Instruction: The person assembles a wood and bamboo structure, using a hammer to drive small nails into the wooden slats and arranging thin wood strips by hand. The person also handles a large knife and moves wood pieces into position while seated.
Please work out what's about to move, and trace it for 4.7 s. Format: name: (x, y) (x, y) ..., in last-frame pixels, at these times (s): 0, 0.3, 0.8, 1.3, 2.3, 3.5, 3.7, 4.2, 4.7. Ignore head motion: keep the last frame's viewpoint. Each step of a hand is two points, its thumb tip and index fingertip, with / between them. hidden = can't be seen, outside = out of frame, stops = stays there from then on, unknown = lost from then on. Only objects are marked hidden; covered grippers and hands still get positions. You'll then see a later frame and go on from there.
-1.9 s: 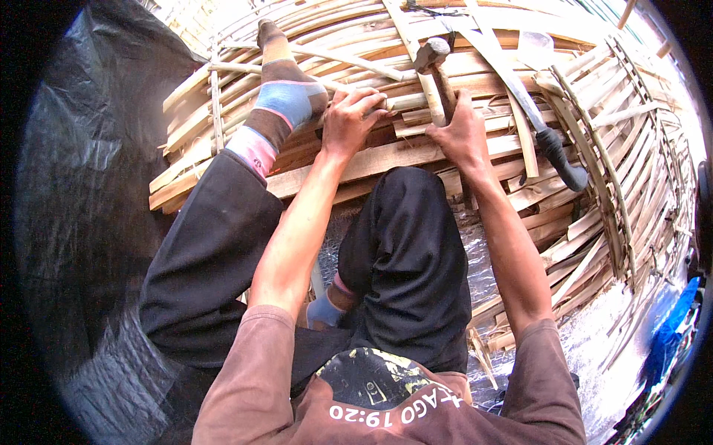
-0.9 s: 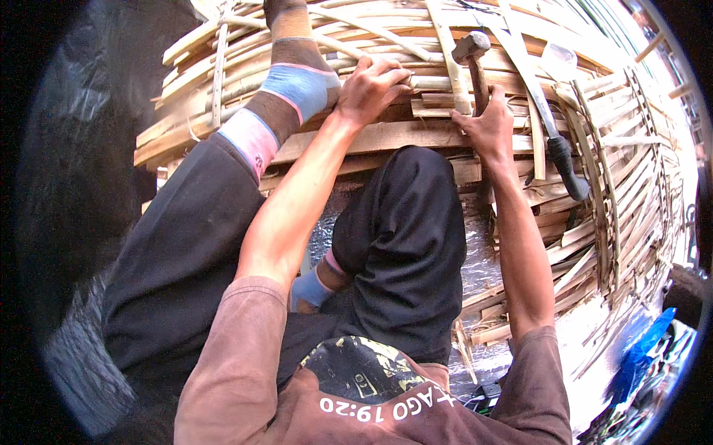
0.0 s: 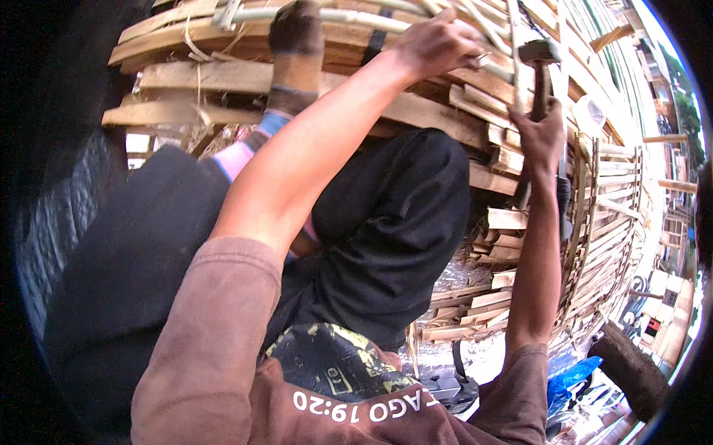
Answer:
hammer with wooden handle: (539, 102) (530, 106) (545, 126) (560, 197) (524, 196) (505, 203) (501, 209) (500, 216) (488, 217)
bamboo lattice panel with diagonal braces: (407, 13) (400, 3) outside outside outside outside stops
left hand: (475, 63)/(478, 50) (463, 65)/(471, 55) (456, 64)/(469, 53) outside outside (443, 68)/(449, 52) (444, 67)/(449, 50) (445, 69)/(450, 48) (432, 78)/(441, 42)
right hand: (509, 105)/(538, 102) (502, 109)/(531, 108) (534, 126)/(539, 125) (552, 188)/(549, 188) (516, 194)/(516, 189) (492, 204)/(492, 198) (490, 210)/(490, 204) (487, 216)/(489, 208) (477, 218)/(478, 209)

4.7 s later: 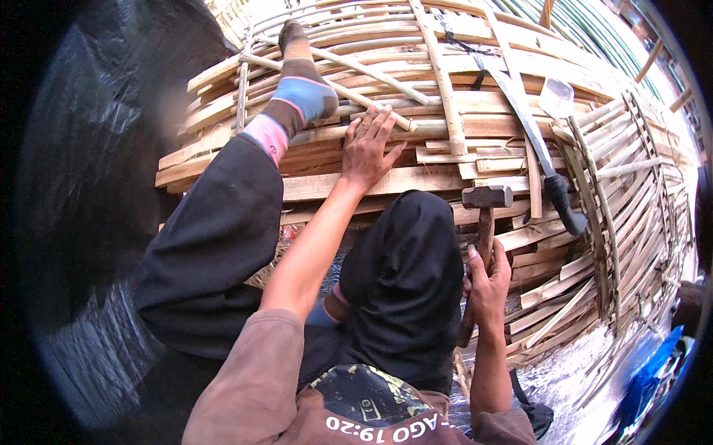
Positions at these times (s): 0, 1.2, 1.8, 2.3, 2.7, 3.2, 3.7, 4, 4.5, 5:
hammer with wooden handle: (483, 245) (448, 133) (454, 152) (467, 169) (482, 173) (485, 174) (499, 197) stops
left hand: (403, 145)/(395, 112) (395, 141)/(394, 117) (352, 101)/(348, 100) (366, 161)/(367, 157) (358, 173)/(365, 167) (372, 173)/(378, 164) (373, 168)/(378, 170) (374, 175)/(381, 175) (374, 173)/(384, 172) (369, 171)/(375, 168)
right hand: (471, 249)/(475, 241) (436, 148)/(446, 127) (442, 159)/(453, 145) (458, 179)/(464, 170) (469, 182)/(479, 171) (471, 184)/(480, 173) (485, 204)/(492, 195) (490, 199)/(494, 191) (487, 202)/(493, 193) (484, 202)/(493, 193)

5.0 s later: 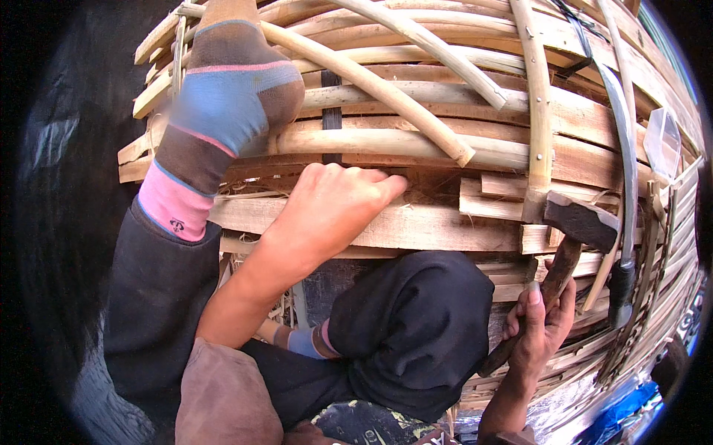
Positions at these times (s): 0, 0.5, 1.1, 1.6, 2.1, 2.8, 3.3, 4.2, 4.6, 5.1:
hammer with wooden handle: (558, 273) (547, 284) (535, 297) (599, 220) (596, 239) stops
thin curly bamboo shaving: hidden hidden (383, 181) (368, 187) (342, 251) (340, 247) (357, 237) (250, 203) stops
small metal nail: hidden hidden (398, 187) (392, 202) (392, 234) (384, 227) (417, 218) (423, 228) (435, 212) (462, 127)
left hand: (372, 195)/(383, 188) (380, 192)/(394, 184) (387, 203)/(395, 181) (379, 218)/(387, 189) (377, 232)/(386, 208) (364, 226)/(362, 190) (302, 223)/(307, 215) (256, 257)/(247, 247) (315, 302)/(306, 278) (434, 129)/(448, 86)
right hand: (536, 286)/(550, 260) (525, 299)/(542, 272) (514, 310)/(534, 291) (592, 228)/(613, 213) (404, 262)/(411, 234) (397, 235)/(403, 218) (422, 224)/(433, 214) (428, 227)/(439, 216) (440, 212)/(449, 196) (473, 127)/(473, 119)

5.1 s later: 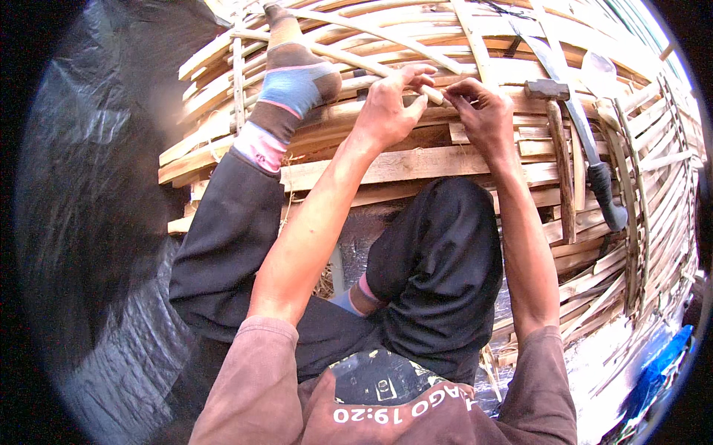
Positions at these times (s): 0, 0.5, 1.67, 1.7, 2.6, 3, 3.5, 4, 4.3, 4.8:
hammer with wooden handle: (560, 148) (560, 148) (552, 160) (552, 159) (493, 132) (484, 129) (490, 121) (495, 125) (504, 111) (486, 135)
left hand: (426, 96)/(430, 70) (438, 107)/(434, 72) (444, 101)/(419, 80) (443, 101)/(419, 79) (444, 100)/(414, 75) (445, 98)/(413, 73) (448, 99)/(417, 77) (447, 99)/(414, 76) (447, 99)/(415, 77) (452, 98)/(422, 77)
right hand: (450, 92)/(449, 88) (447, 104)/(445, 97) (544, 164)/(554, 148) (544, 163)/(551, 149) (488, 160)/(500, 144) (486, 157)/(498, 139) (491, 154)/(501, 139) (491, 157)/(503, 141) (491, 148)/(503, 130) (491, 165)/(502, 147)

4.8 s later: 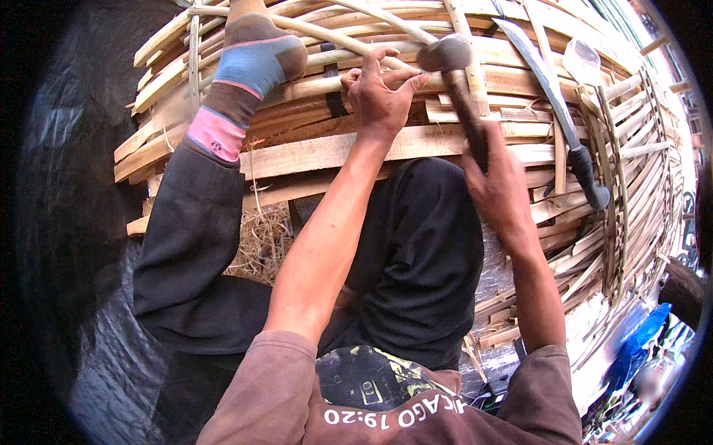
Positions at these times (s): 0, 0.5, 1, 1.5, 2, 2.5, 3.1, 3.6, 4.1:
hammer with wooden handle: (466, 113) (485, 93) (485, 88) (525, 160) (536, 180) (496, 122) (466, 108) (460, 112) (480, 105)
small metal nail: (426, 73) (419, 73) (418, 74) (415, 69) (411, 72) (416, 73) hidden hidden (416, 78)
left hand: (425, 75)/(393, 52) (421, 74)/(386, 50) (422, 76)/(389, 54) (420, 72)/(391, 52) (415, 72)/(386, 56) (419, 77)/(390, 56) (392, 78)/(382, 54) outside (415, 84)/(393, 53)
right hand: (470, 146)/(481, 127) (479, 136)/(492, 115) (478, 129)/(490, 109) (506, 189)/(515, 179) (511, 204)/(522, 195) (486, 154)/(498, 138) (471, 146)/(477, 117) (468, 150)/(475, 117) (483, 144)/(491, 119)

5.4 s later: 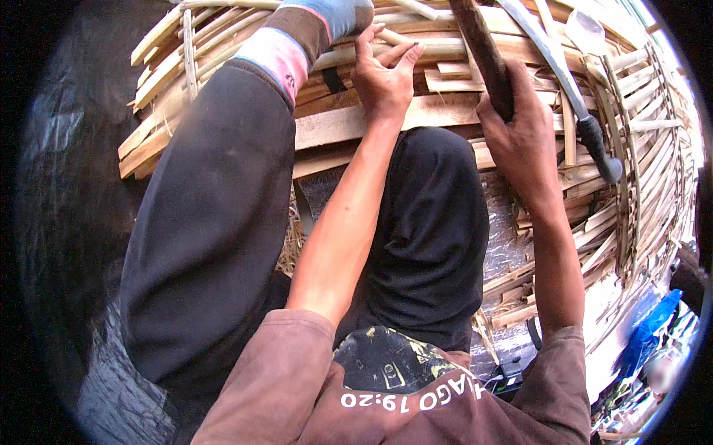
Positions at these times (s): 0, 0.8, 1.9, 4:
hammer with wooden handle: (490, 61) (464, 80) (476, 69) (484, 86)
left hand: (421, 48)/(383, 27) (418, 49)/(410, 39) (418, 49)/(412, 41) (394, 65)/(383, 44)
right hand: (484, 101)/(493, 74) (470, 118)/(477, 90) (478, 109)/(488, 83) (484, 124)/(493, 94)

